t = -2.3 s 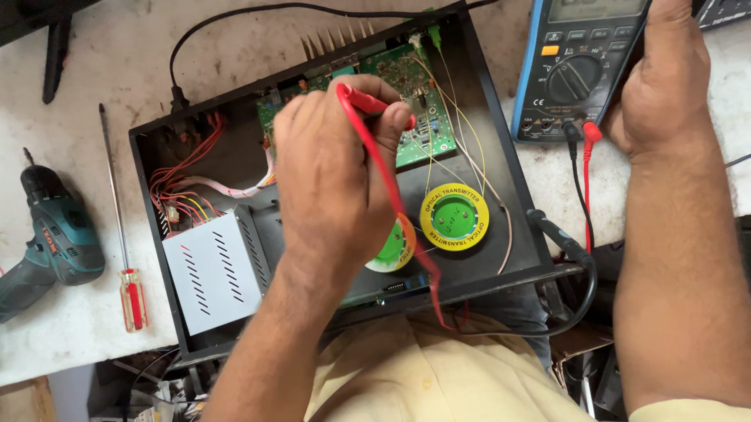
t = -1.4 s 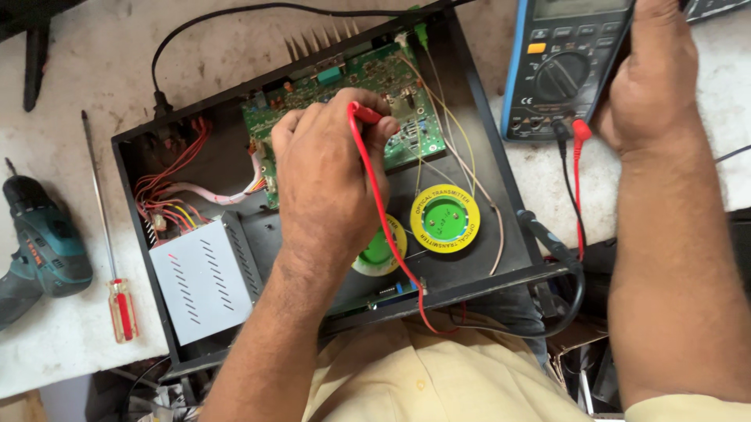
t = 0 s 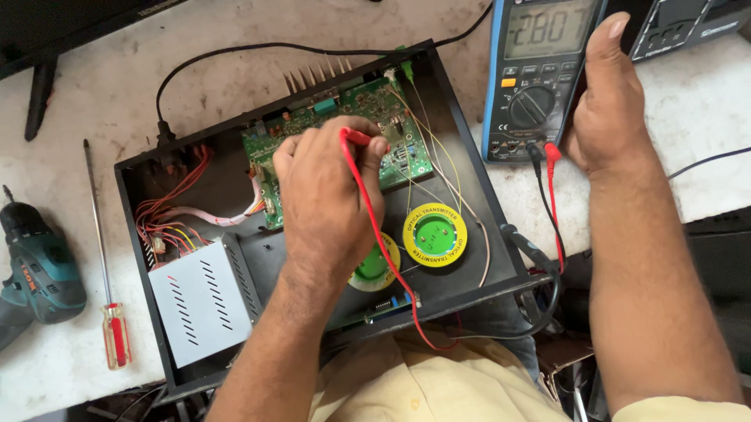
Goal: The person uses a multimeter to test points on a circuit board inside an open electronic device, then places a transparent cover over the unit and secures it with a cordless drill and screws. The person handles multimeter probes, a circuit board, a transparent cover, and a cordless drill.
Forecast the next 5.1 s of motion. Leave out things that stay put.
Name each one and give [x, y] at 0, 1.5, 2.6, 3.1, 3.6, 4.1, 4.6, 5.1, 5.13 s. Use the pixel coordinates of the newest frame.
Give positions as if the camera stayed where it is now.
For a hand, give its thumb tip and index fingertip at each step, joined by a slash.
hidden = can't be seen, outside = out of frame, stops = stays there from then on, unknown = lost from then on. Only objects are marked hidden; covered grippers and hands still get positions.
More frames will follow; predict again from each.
red multimeter probe: [359, 138] [376, 120] [381, 118] [382, 118] [388, 119] [385, 120] [384, 121] [388, 120] [390, 119]
left hand: [382, 138]/[374, 135] [390, 123]/[385, 109] [394, 123]/[389, 107] [395, 121]/[391, 107] [401, 124]/[394, 107] [400, 123]/[393, 108] [397, 125]/[393, 111] [404, 123]/[399, 106] [405, 121]/[400, 103]

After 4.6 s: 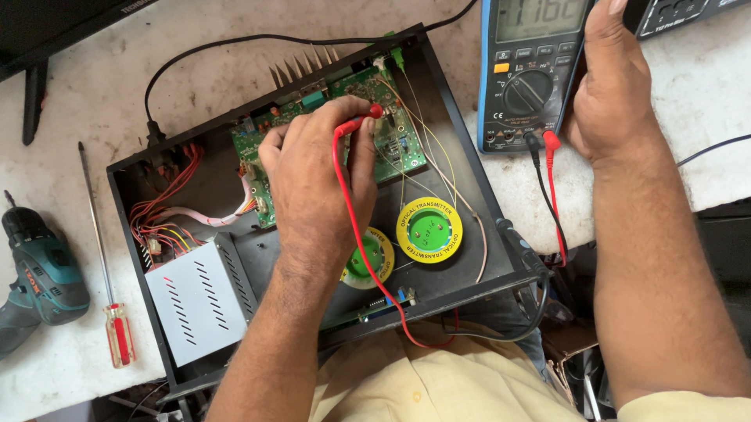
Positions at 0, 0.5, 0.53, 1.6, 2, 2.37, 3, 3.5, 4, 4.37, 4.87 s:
blue digital multimeter: [532, 64] [531, 64] [532, 64] [542, 66] [525, 89] [520, 85] [514, 97] [569, 113] [544, 111] stops
red multimeter probe: [357, 121] [358, 121] [358, 121] outside outside outside outside outside outside outside [596, 123]
black multimeter probe: [520, 243] [520, 243] [520, 243] [452, 391] outside outside outside outside outside outside [622, 65]
left hand: [370, 125]/[365, 110] [375, 123]/[370, 106] [374, 123]/[367, 103] outside outside outside outside outside outside outside outside
right hand: [618, 10]/outside [619, 14]/[540, 4] [620, 13]/[542, 4] [585, 73]/[560, 53] [515, 206]/[583, 144] [492, 206]/[495, 200] [422, 215]/[638, 131] [544, 265]/[631, 135] outside outside [645, 154]/[650, 122]

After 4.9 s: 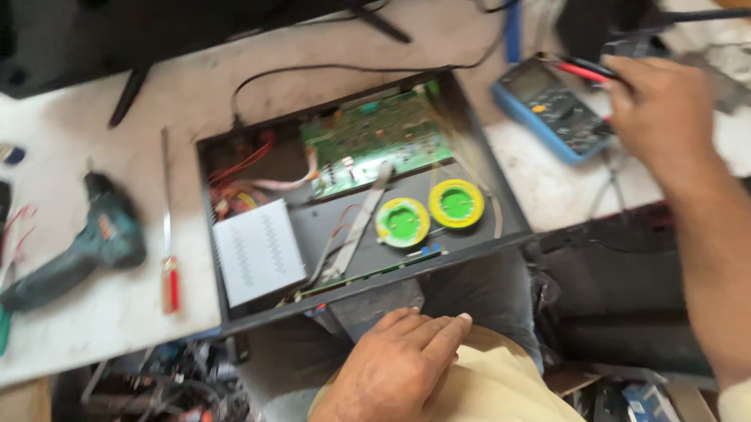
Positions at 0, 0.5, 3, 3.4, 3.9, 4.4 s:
black power cord with plug: [238, 122] [238, 122] [225, 105] [223, 107] [212, 96] [193, 99]
left hand: [441, 364]/[460, 319] [232, 313]/[211, 308] [219, 100]/[206, 104] [227, 101]/[213, 107] [218, 85]/[215, 96] [238, 120]/[226, 109]
right hand: [612, 89]/[613, 68] [549, 206]/[563, 186] outside [455, 134]/[460, 104] [414, 55]/[420, 55] [408, 20]/outside

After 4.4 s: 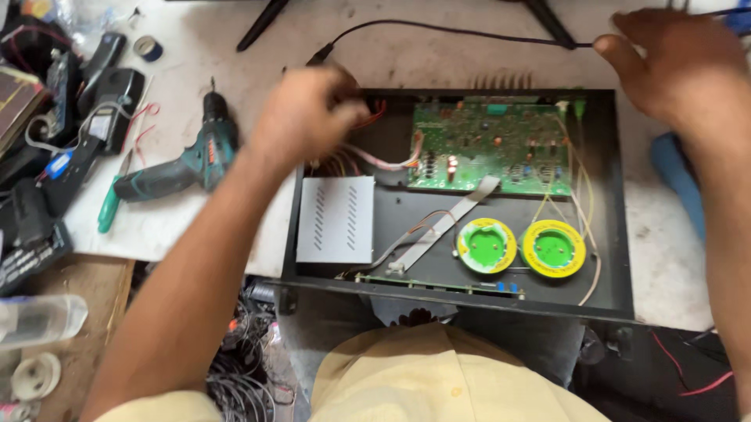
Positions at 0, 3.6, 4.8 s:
transparent cover: hidden [350, 365] [446, 207]
left hand: [361, 117]/[353, 98] outside [315, 205]/[280, 172]
right hand: [602, 54]/[619, 23] outside/[580, 391] [586, 234]/[612, 194]

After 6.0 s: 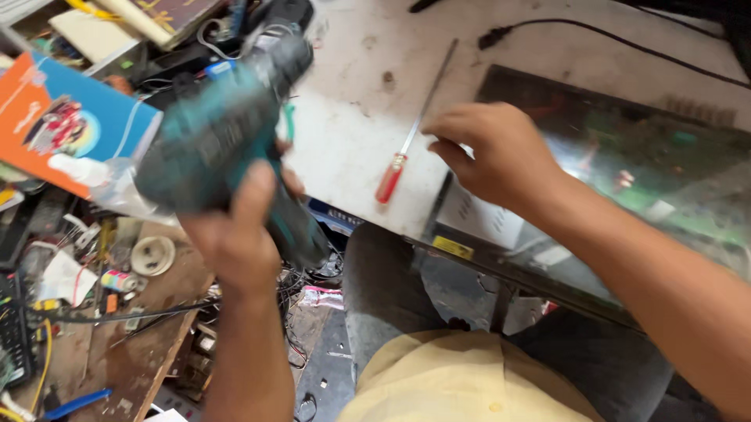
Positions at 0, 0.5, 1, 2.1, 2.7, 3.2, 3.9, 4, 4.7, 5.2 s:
teal cordless drill: [223, 141] [280, 358] [306, 346] [369, 325] [360, 312] [356, 309] [326, 335] [324, 343] [378, 371] [392, 377]
small white plastic cap: [153, 256] [153, 256] [153, 256] [535, 207] [588, 158] [343, 135] stops
small black screw: hidden hidden hidden hidden hidden hidden [624, 207] [638, 210] [586, 372] [579, 376]
left hand: [270, 168]/[252, 130] [281, 374]/[245, 337] [298, 376]/[273, 339] [373, 345]/[363, 307] [377, 331]/[376, 312] [370, 326]/[373, 316] [350, 338]/[356, 312] [350, 336]/[357, 311] [393, 360]/[414, 343] [435, 416]/[403, 317]
right hand: [435, 148]/[429, 132] [341, 101]/[332, 100] [147, 231]/[159, 232] [552, 208]/[543, 218] [614, 170]/[595, 175] [363, 148]/[362, 142] [633, 215]/[633, 196] [651, 220]/[652, 200] [609, 382]/[597, 362] [599, 384]/[585, 367]

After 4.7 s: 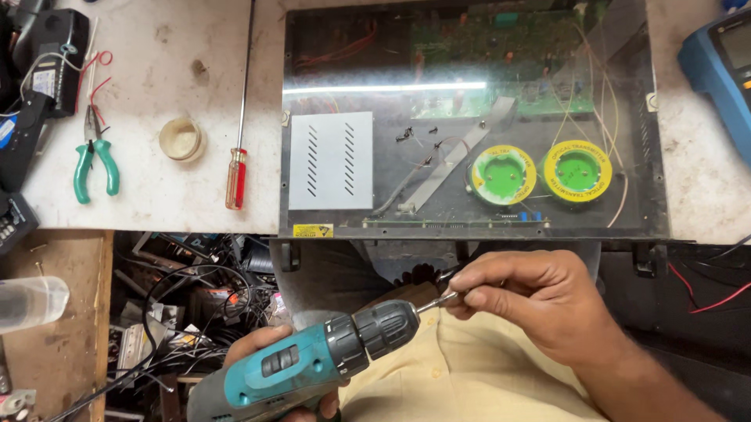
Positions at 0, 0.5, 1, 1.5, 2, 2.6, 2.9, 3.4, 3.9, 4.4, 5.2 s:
teal cordless drill: [293, 369] [293, 376] [256, 336] [300, 260] [337, 255] [325, 278] [294, 307] [259, 366] [293, 311] [339, 309] [349, 278]
small black screw: [455, 295] [452, 302] [430, 234] [427, 222] [430, 222] [434, 222] [436, 222] [450, 235] [429, 294] [396, 390] [396, 361]
left hand: [269, 366]/[298, 334] [305, 412]/[249, 324] [301, 384]/[224, 293] [312, 326]/[284, 226] [352, 317]/[299, 193] [354, 326]/[305, 224] [330, 338]/[213, 235] outside/[171, 291] [351, 410]/[227, 185] [375, 380]/[275, 234] [372, 347]/[260, 210]
right hand: [477, 296]/[463, 281] [471, 301]/[456, 289] [472, 263]/[465, 219] [466, 246]/[442, 229] [463, 241]/[444, 223] [442, 253]/[443, 215] [439, 230]/[434, 212] [466, 242]/[450, 230] [441, 262]/[414, 210] [421, 277]/[390, 234] [457, 219]/[426, 201]

